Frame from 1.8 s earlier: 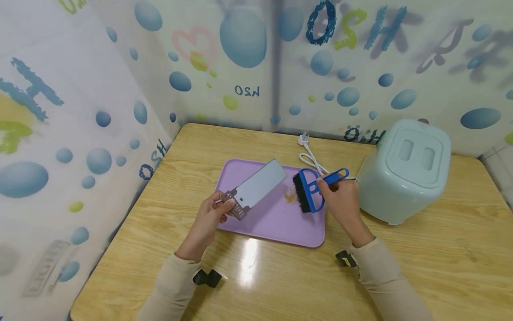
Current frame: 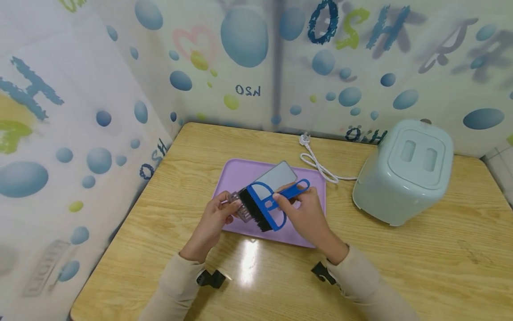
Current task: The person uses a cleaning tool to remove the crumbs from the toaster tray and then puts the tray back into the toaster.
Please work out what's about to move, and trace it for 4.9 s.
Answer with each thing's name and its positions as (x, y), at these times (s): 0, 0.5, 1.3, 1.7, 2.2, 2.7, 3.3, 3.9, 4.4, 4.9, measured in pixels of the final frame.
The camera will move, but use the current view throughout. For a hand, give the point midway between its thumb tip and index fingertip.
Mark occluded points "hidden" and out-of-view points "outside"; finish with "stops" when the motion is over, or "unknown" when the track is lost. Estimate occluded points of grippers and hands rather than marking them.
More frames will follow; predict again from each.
blue hand brush: (269, 203) (277, 199) (294, 188) (303, 183) (308, 180) (310, 182) (312, 188) (309, 190) (310, 189) (314, 189)
right hand: (269, 196) (276, 192) (296, 181) (305, 176) (312, 172) (313, 175) (315, 184) stops

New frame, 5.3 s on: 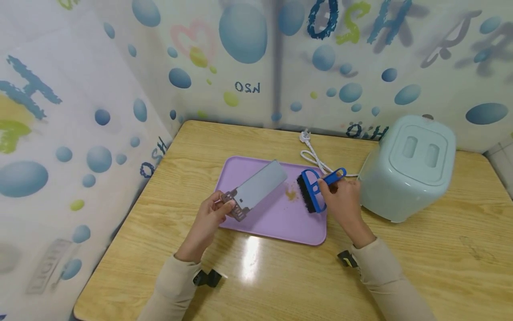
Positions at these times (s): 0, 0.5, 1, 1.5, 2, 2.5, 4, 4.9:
blue hand brush: (316, 188) (317, 188) (324, 185) (349, 183) (403, 201) (451, 221) (446, 271) (450, 278)
right hand: (319, 185) (320, 186) (325, 180) (352, 176) (406, 194) (457, 212) (450, 270) (498, 276)

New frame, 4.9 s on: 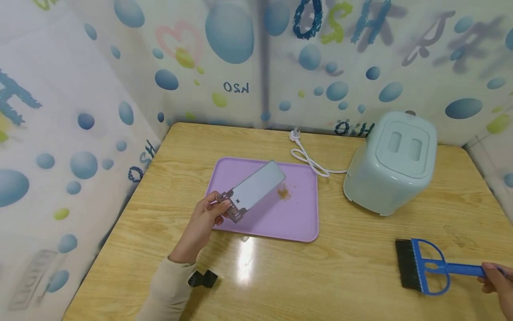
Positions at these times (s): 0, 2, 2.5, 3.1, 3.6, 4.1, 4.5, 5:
metal toaster crumb tray: (253, 190) (260, 193) (268, 197) (292, 212) (312, 226) (328, 238) (334, 239) (339, 237)
left hand: (222, 205) (227, 208) (233, 212) (257, 225) (280, 237) (297, 248) (307, 252) (319, 253)

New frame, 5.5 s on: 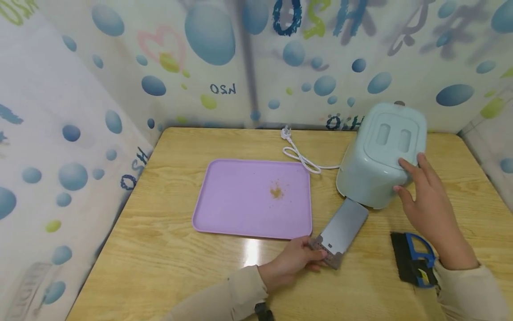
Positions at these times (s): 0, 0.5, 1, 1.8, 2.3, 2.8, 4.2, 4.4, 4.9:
metal toaster crumb tray: (341, 232) (347, 229) (352, 227) (356, 219) (358, 215) (355, 214) (360, 207) stops
left hand: (322, 252) (331, 254) (340, 247) (343, 232) (347, 227) (341, 225) (345, 210) stops

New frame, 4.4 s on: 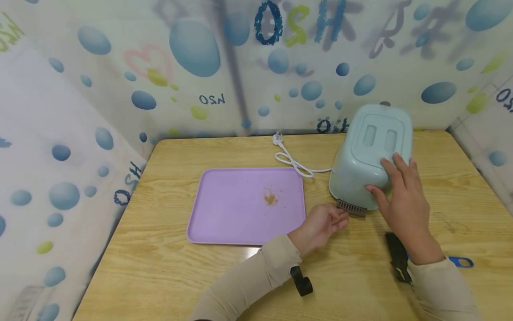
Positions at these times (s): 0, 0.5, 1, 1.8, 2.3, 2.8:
left hand: (337, 211) (339, 211) (339, 213) (345, 209) (345, 203) (342, 204)

